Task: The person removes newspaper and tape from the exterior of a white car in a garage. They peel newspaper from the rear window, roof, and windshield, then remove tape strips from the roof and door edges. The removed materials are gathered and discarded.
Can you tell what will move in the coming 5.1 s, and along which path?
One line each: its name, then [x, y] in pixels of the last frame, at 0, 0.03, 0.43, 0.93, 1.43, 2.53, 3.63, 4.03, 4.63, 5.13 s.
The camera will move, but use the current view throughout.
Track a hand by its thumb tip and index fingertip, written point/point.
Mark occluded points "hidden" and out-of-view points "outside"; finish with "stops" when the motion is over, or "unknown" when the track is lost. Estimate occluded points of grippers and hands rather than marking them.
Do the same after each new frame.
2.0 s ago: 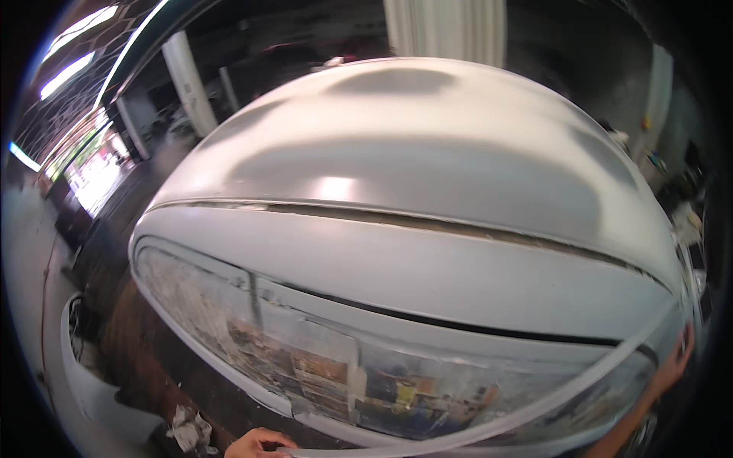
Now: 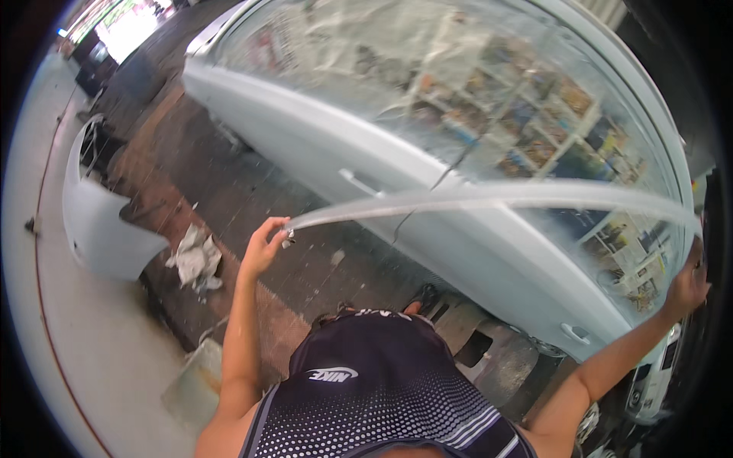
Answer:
long white trim strip: [498, 194] [468, 181] [230, 150] [161, 178] [142, 141] [326, 296] [410, 286] [308, 254] [319, 102] [415, 20]
white front car door: [321, 132] [321, 132] [321, 132] [321, 132] [321, 132] [321, 132] [261, 146] [193, 191] [174, 192] [177, 184]
left hand: [290, 232]/[290, 221] [279, 240]/[279, 229] [252, 280]/[246, 272] [168, 244]/[169, 240] [154, 197]/[158, 196] [315, 211]/[322, 218] [269, 226]/[282, 228] [181, 267]/[189, 267] [150, 288]/[157, 289] [177, 271]/[185, 273]
right hand: [700, 240]/[704, 222] [695, 216]/[696, 195] [348, 15]/[324, 5] [313, 163]/[313, 159] [264, 175]/[268, 179] [302, 386]/[331, 397] [385, 396]/[413, 394] [347, 349]/[373, 340] [340, 208]/[371, 208] [398, 83]/[425, 93]

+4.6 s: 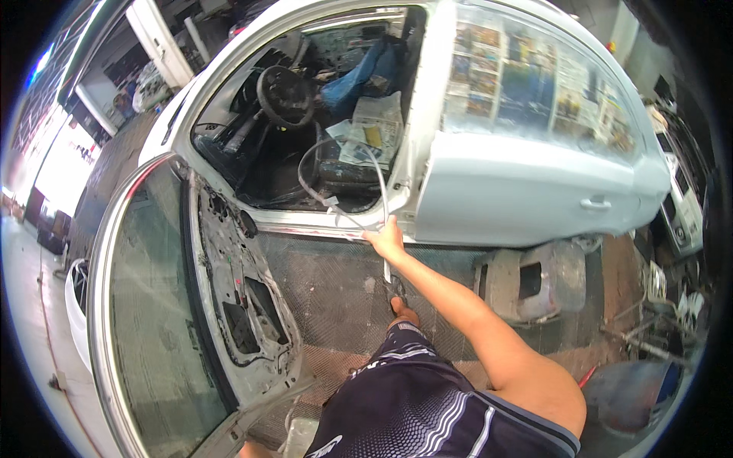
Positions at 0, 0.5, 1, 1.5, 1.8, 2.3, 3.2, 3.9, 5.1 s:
long white trim strip: [307, 155] [334, 59] [357, 46] hidden hidden hidden hidden hidden hidden
white front car door: [206, 298] [205, 288] [210, 287] [207, 301] [209, 304] [249, 260] [310, 161] [312, 148] [315, 129]
left hand: [225, 395]/[232, 393] [245, 364]/[253, 364] [244, 359]/[251, 358] [240, 398]/[246, 396] [241, 409]/[247, 406] [293, 346]/[299, 343] [360, 213]/[359, 216] [375, 206]/[372, 210] [354, 345]/[349, 350]
right hand: [362, 233]/[385, 220] [348, 116]/[372, 113] [361, 170]/[368, 167] [449, 313]/[454, 317] [477, 338]/[480, 344] [498, 295]/[496, 297] [526, 339]/[525, 341] [500, 349]/[497, 351] [445, 6]/[448, 4]

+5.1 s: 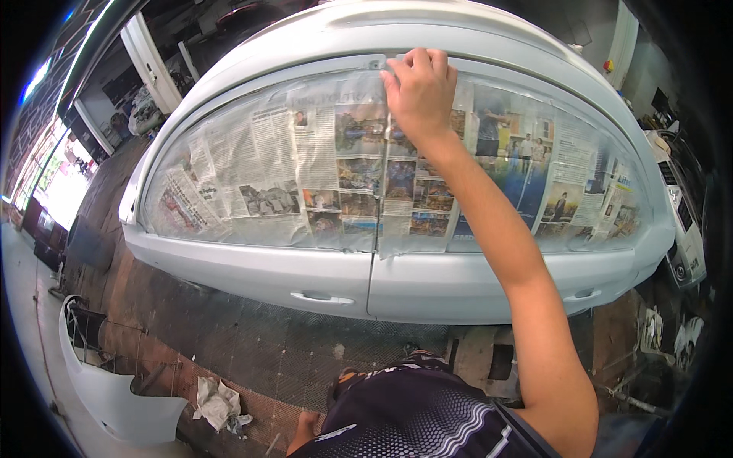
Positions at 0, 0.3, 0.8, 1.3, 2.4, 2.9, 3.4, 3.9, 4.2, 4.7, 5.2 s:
small newspaper piece: [349, 166] [354, 168] [304, 240] [311, 312] [299, 359] [285, 361] [271, 363] [274, 445] [242, 413] [230, 392] [219, 382]
large newspaper sheet: [240, 172] [240, 172] [240, 172] [240, 172] [233, 174] [238, 279] [198, 311] [221, 354] [210, 371] [199, 365] [199, 343]
left hand: [316, 411]/[313, 413] [301, 390]/[299, 392] [246, 306]/[257, 295] [262, 342]/[270, 335] [260, 369]/[267, 369] [219, 345]/[240, 327] [212, 387]/[205, 379] [232, 457]/[232, 453] [199, 431]/[190, 427] [171, 376]/[170, 374] [172, 355]/[165, 351]
right hand: [389, 78]/[394, 72] [393, 65]/[403, 65] [277, 313]/[277, 309] [328, 314]/[331, 295] [340, 177]/[340, 180] [251, 345]/[264, 347] [267, 377]/[265, 356] [238, 351]/[194, 325] [213, 393]/[216, 390] [180, 353]/[184, 358] [187, 350]/[195, 347]

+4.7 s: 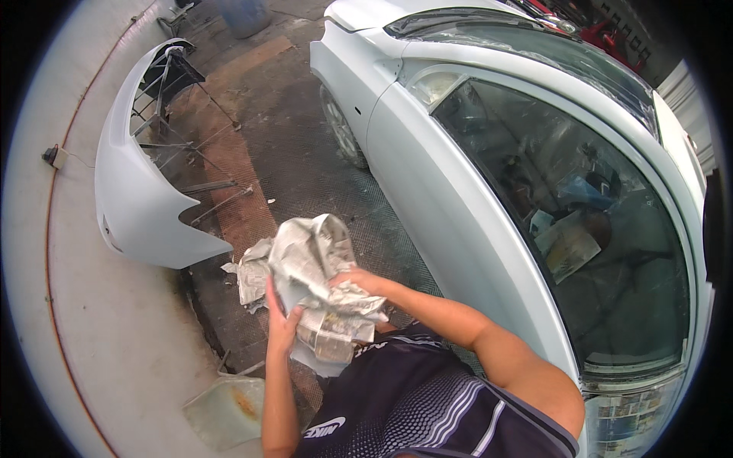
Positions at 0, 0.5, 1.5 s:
small newspaper piece: [329, 332] [319, 306] [239, 315]
large newspaper sheet: [315, 275] [329, 243] [248, 289]
left hand: [299, 308]/[284, 286] [307, 263]/[297, 246] [222, 295]/[208, 287]
right hand: [331, 278]/[323, 279] [325, 260]/[334, 259] [415, 380]/[419, 384]

